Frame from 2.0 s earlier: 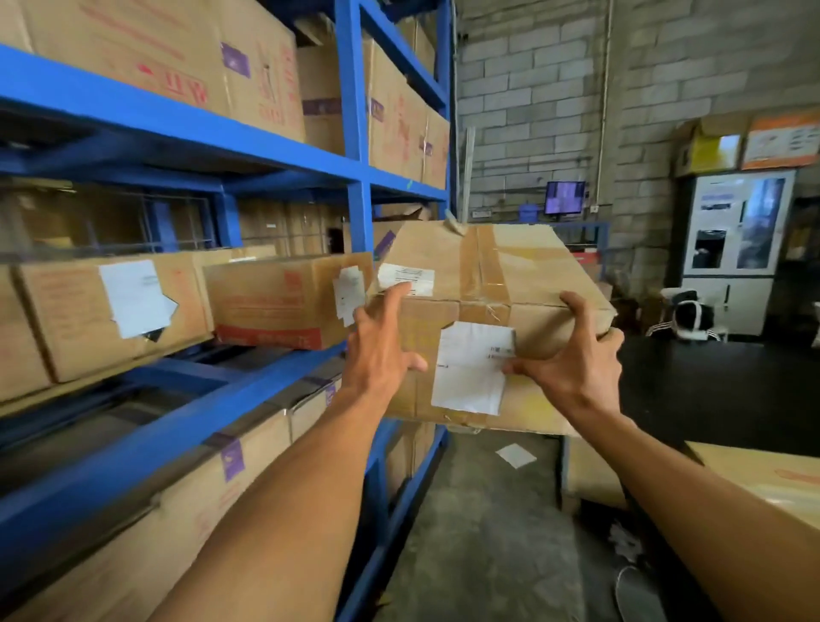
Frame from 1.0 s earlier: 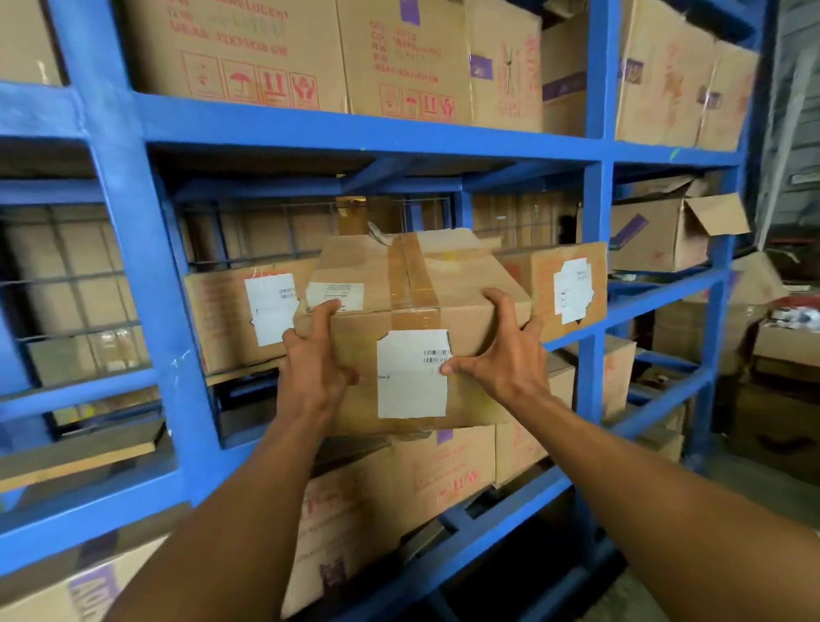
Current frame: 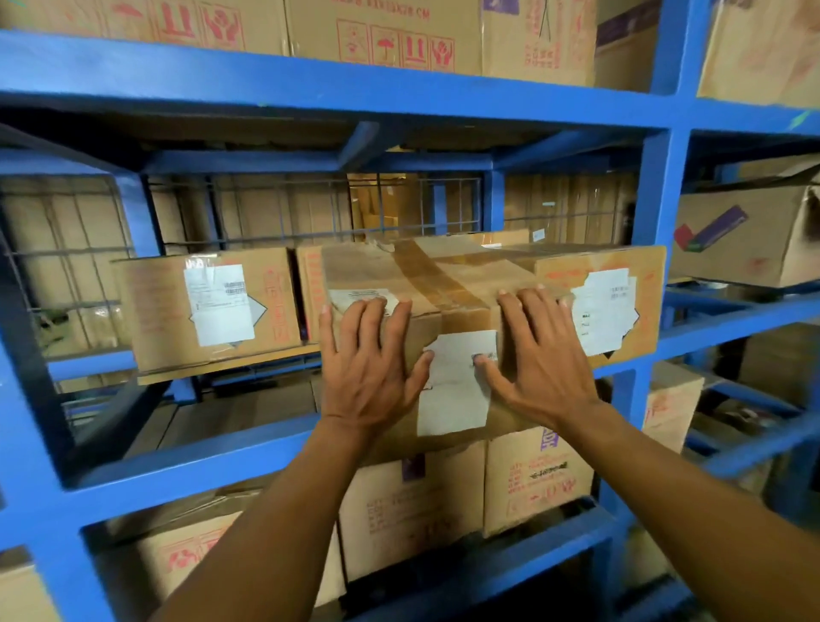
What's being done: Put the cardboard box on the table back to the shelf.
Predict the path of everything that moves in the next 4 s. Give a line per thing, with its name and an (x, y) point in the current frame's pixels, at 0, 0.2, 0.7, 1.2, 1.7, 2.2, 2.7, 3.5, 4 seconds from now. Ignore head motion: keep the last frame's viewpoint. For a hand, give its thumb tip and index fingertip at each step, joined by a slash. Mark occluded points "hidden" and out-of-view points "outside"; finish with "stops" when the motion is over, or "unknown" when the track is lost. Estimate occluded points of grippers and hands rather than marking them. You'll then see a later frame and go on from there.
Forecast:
cardboard box with brown tape and yellow print: (432, 344) (426, 348) (417, 349) (421, 340) (424, 338) (424, 340) (412, 332) stops
left hand: (429, 350)/(396, 305) (411, 323)/(385, 279) (414, 320)/(382, 280) (422, 321)/(401, 280) (425, 315)/(407, 275) (460, 311)/(437, 270) (629, 313)/(608, 298) unknown
right hand: (477, 352)/(506, 292) (463, 332)/(492, 279) (458, 320)/(485, 270) (457, 314)/(488, 272) (461, 313)/(487, 273) (492, 321)/(504, 271) (772, 340)/outside unknown

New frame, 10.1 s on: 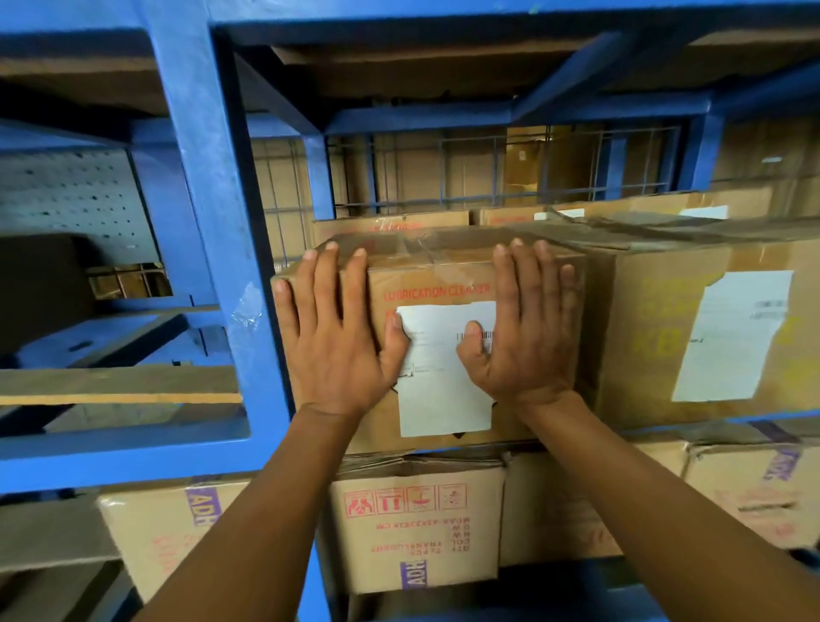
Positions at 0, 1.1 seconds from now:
left hand: (390, 305)/(351, 252) (400, 323)/(366, 264)

